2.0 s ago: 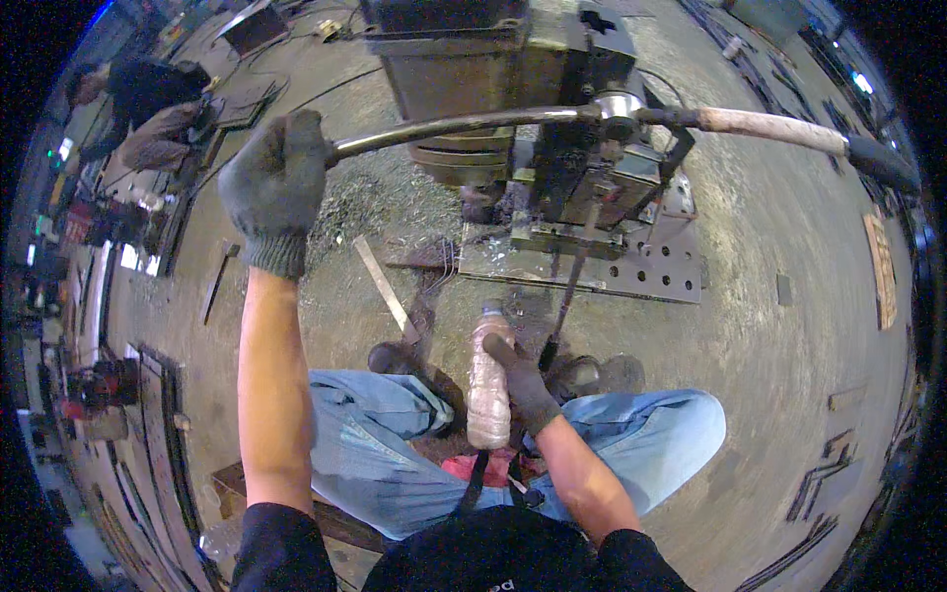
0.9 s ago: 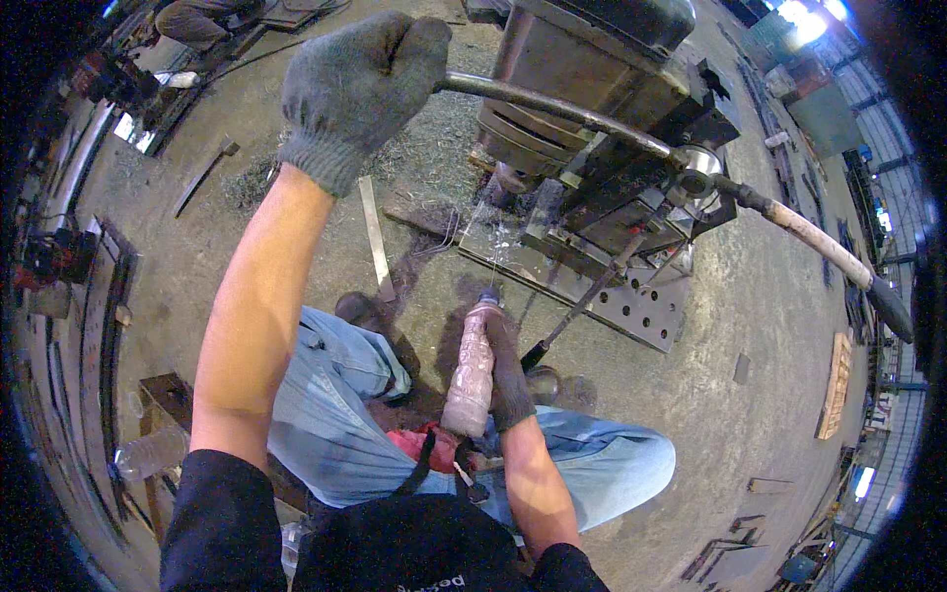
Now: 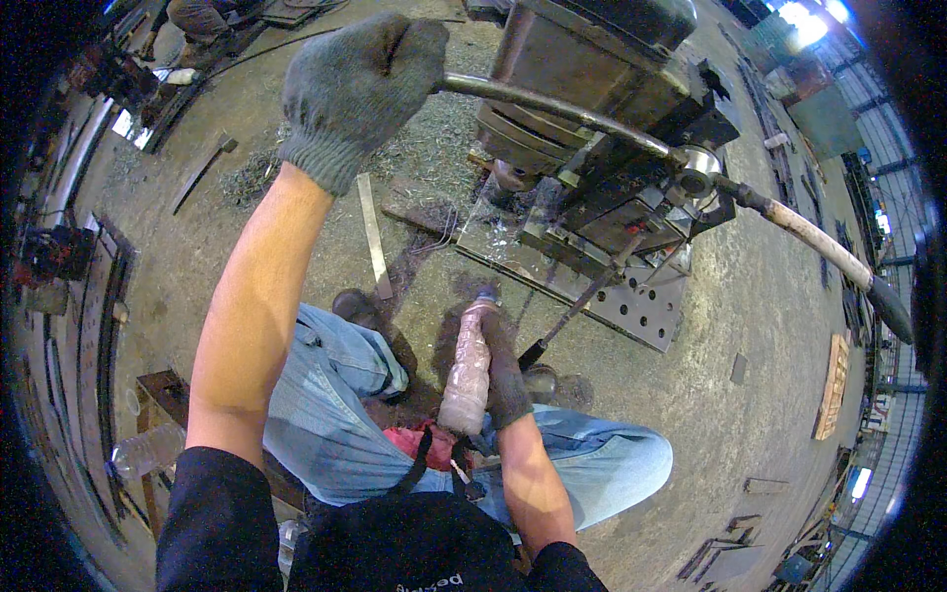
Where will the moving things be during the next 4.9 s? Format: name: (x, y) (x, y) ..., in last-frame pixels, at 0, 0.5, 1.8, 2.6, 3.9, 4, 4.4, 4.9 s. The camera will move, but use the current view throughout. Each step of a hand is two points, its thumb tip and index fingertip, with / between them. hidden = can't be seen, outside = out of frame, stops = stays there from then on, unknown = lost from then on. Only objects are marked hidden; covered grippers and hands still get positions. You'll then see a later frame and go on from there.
left hand: (437, 30)/(418, 41) (435, 32)/(415, 47) (437, 30)/(416, 49) (425, 32)/(407, 42) (411, 29)/(403, 38) (411, 31)/(404, 41) (415, 31)/(405, 41) (419, 31)/(408, 42)

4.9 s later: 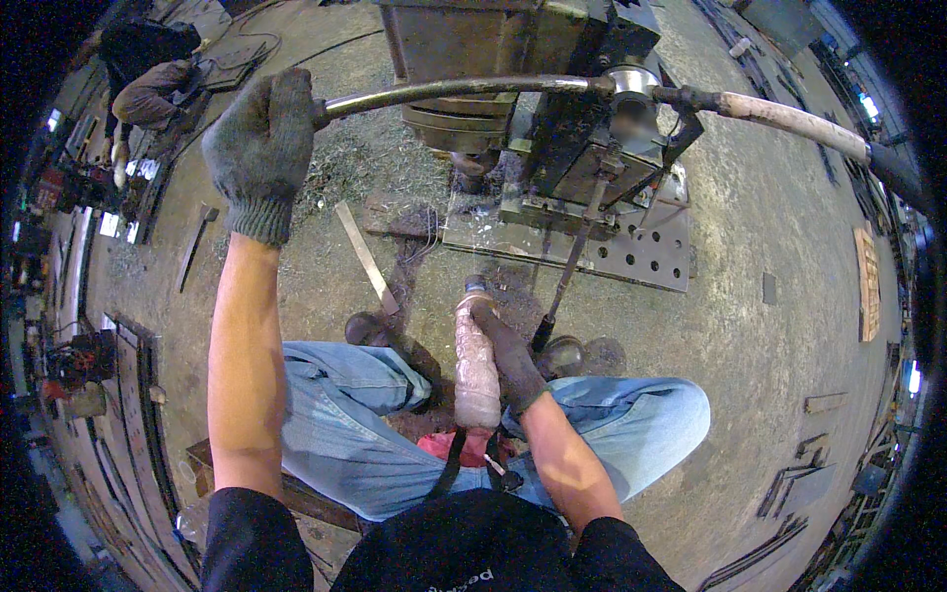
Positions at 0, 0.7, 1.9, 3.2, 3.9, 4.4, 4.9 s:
left hand: (301, 70)/(303, 81) (298, 76)/(303, 80) (308, 74)/(310, 85) (309, 79)/(312, 82) (360, 113)/(321, 119) (345, 130)/(312, 128) (353, 129)/(311, 130)
right hand: (477, 306)/(471, 315) (458, 328)/(475, 304) (487, 305)/(474, 304) (492, 301)/(475, 308) (476, 314)/(471, 310) (478, 311)/(466, 318) (488, 301)/(471, 319)

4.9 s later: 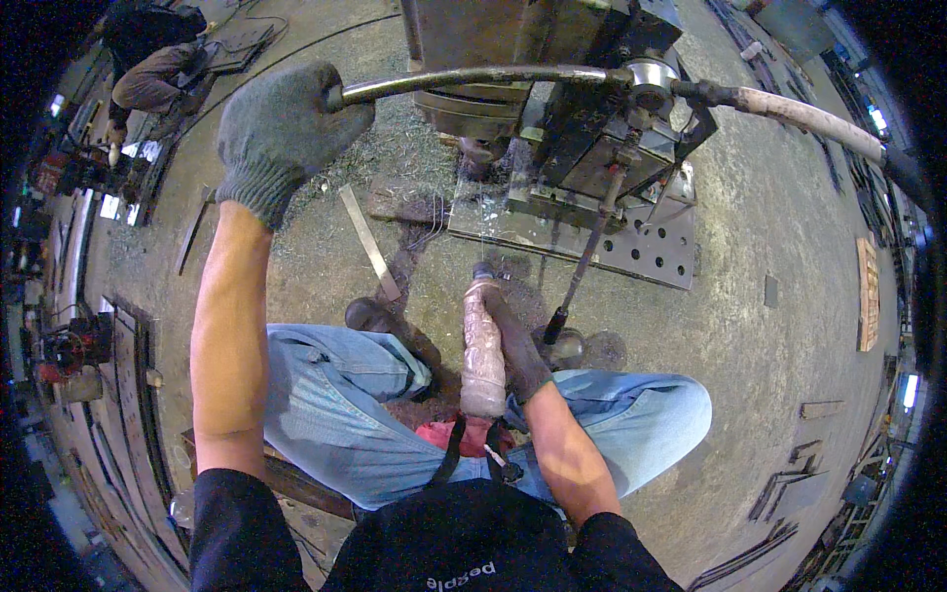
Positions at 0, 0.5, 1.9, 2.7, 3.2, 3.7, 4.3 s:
right hand: (492, 289)/(474, 307) (467, 313)/(470, 295) (494, 291)/(474, 309) (472, 307)/(482, 286) (488, 292)/(470, 305) stops

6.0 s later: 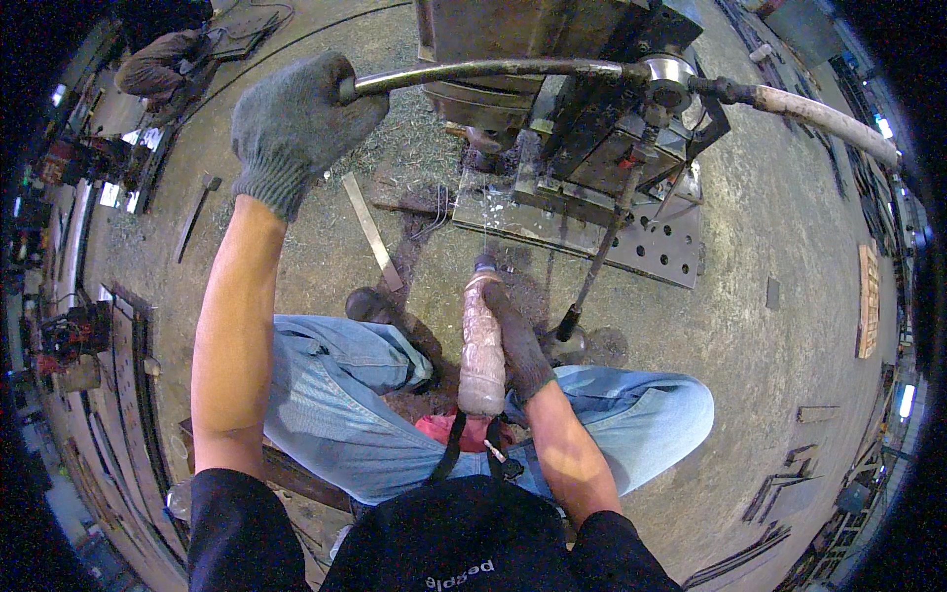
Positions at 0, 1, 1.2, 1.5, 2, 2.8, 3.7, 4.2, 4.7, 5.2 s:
right hand: (490, 284)/(475, 303) (476, 300)/(483, 282) (479, 297)/(480, 285) (500, 284)/(475, 300) (500, 284)/(477, 301) (485, 298)/(469, 298) (510, 288)/(491, 297) (500, 294)/(482, 292) stops

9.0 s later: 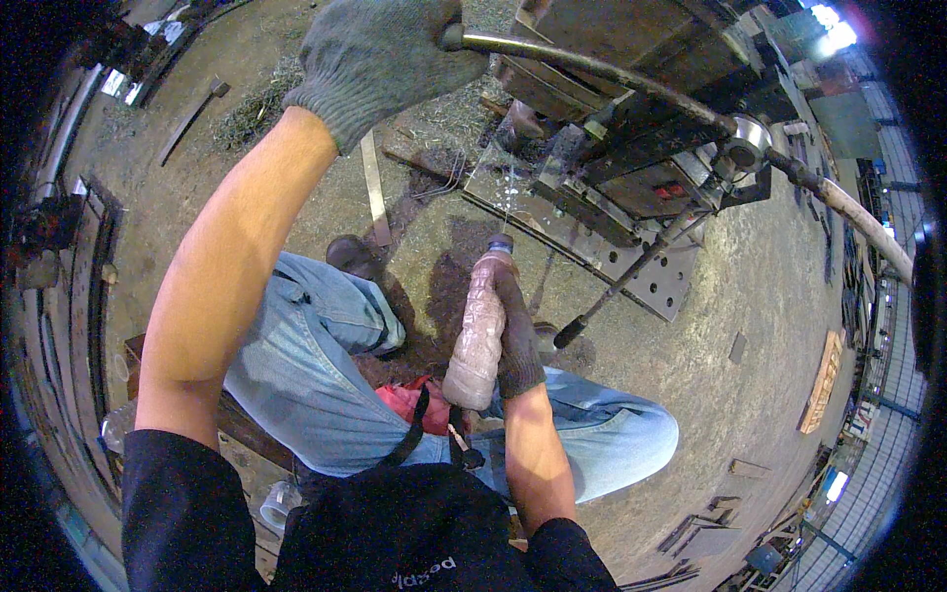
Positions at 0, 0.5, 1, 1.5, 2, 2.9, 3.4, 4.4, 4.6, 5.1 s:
metal drill feed lever: (605, 70) (605, 69) (605, 69) (606, 71) (606, 71) (592, 70) (584, 69) stops
left hand: (463, 47)/(421, 38) (465, 49)/(421, 39) (462, 49)/(421, 39) (464, 51)/(423, 41) (462, 51)/(423, 41) (457, 60)/(418, 42) (449, 60)/(412, 39) stops
right hand: (504, 273)/(483, 270) (504, 275)/(485, 268) (505, 270)/(480, 271) (480, 287)/(481, 271) (502, 275)/(480, 270) stops

